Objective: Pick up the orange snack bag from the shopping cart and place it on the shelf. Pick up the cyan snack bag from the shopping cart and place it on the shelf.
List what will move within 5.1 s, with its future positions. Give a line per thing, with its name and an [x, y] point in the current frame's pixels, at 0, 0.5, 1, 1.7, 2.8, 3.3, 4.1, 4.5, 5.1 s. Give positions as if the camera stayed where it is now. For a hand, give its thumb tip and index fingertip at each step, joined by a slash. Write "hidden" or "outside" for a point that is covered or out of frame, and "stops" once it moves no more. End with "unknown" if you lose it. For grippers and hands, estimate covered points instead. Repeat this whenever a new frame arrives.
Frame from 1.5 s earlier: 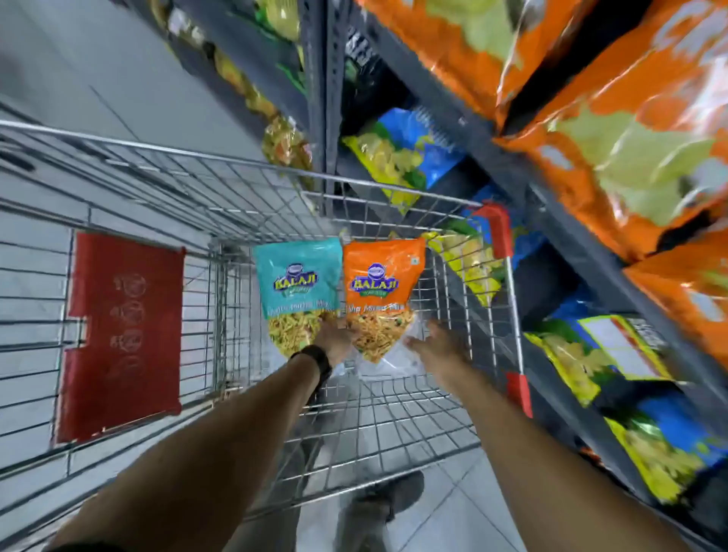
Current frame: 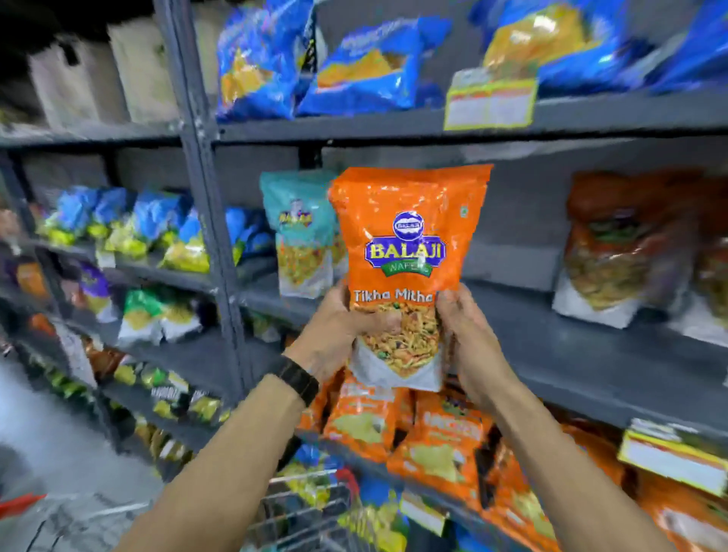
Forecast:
orange Balaji Tikha Mitha Mix bag: [404, 277] [559, 275] [572, 278] hidden hidden hidden [593, 290] stops
cyan Balaji Khatta Mitha Mix bag: outside outside outside outside outside [275, 421] [401, 254] [393, 249] [384, 247]
left hand: [402, 322]/[385, 283] [569, 297]/[561, 266] [523, 309]/[499, 273] outside outside [270, 469]/[253, 436] [368, 276]/[356, 252] [330, 279]/[281, 238] [318, 276]/[277, 235]
right hand: [435, 291]/[423, 282] [611, 272]/[595, 269] [627, 302]/[646, 299] outside outside [294, 459]/[304, 424] [406, 285]/[435, 256] [341, 300]/[398, 248] [342, 301]/[376, 254]

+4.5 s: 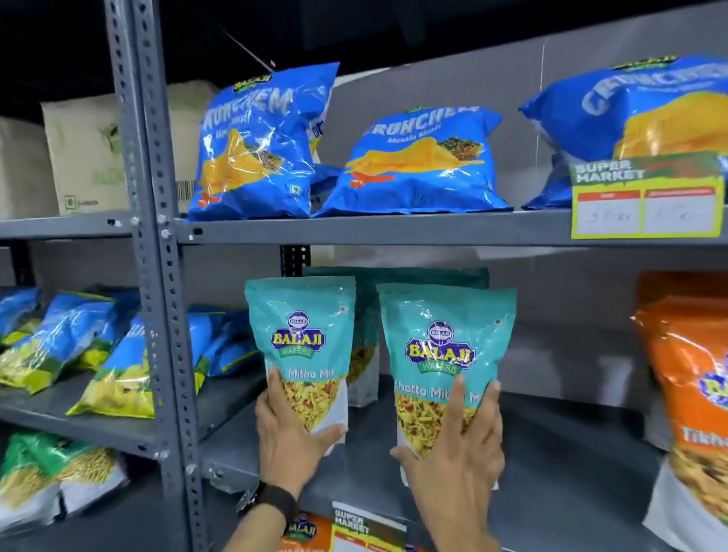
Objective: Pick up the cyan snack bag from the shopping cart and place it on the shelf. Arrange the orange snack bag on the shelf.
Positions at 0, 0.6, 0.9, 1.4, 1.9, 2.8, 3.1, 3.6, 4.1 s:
orange Balaji Tikha Mitha Mix bag: [700, 421] [700, 421] [700, 421] [700, 421] [680, 413] outside [710, 415] [695, 409] [708, 420]
cyan Balaji Khatta Mitha Mix bag: [444, 381] [425, 375] [421, 378] stops
left hand: [351, 428]/[274, 369] [336, 430]/[272, 369] [337, 433]/[273, 370] [495, 453]/[458, 401] outside/[713, 421] outside outside outside outside
right hand: [378, 471]/[455, 383] [374, 466]/[419, 389] [368, 462]/[414, 389] [581, 474]/[635, 404] outside outside outside outside outside

